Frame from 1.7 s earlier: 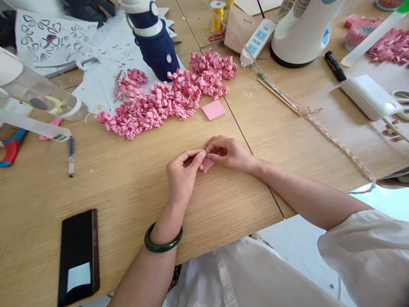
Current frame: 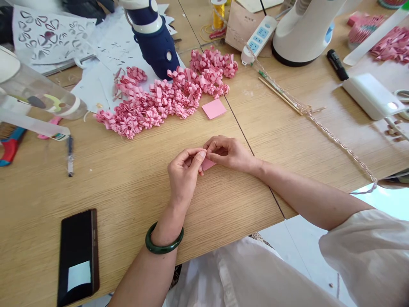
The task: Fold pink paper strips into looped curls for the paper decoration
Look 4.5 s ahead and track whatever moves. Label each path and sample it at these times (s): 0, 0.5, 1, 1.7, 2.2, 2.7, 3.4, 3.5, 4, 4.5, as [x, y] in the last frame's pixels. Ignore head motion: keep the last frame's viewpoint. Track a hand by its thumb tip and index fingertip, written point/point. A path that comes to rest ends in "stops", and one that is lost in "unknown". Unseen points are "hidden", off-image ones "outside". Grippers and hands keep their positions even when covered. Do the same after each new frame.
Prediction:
pink fringed paper piece: [208, 163] [206, 147] [201, 155] [202, 158] [198, 156] [197, 157] [198, 157] stops
left hand: [205, 150]/[206, 153] [199, 147]/[180, 132] [205, 149]/[204, 146] [206, 150]/[208, 151] [208, 151]/[207, 155] stops
right hand: [205, 156]/[209, 158] [207, 144]/[212, 144] [202, 151]/[204, 152] [204, 145]/[210, 152] [206, 140]/[209, 153] [202, 153]/[208, 156] [203, 155]/[209, 156] [203, 154]/[209, 155] [204, 151]/[209, 154] [206, 149]/[209, 151]

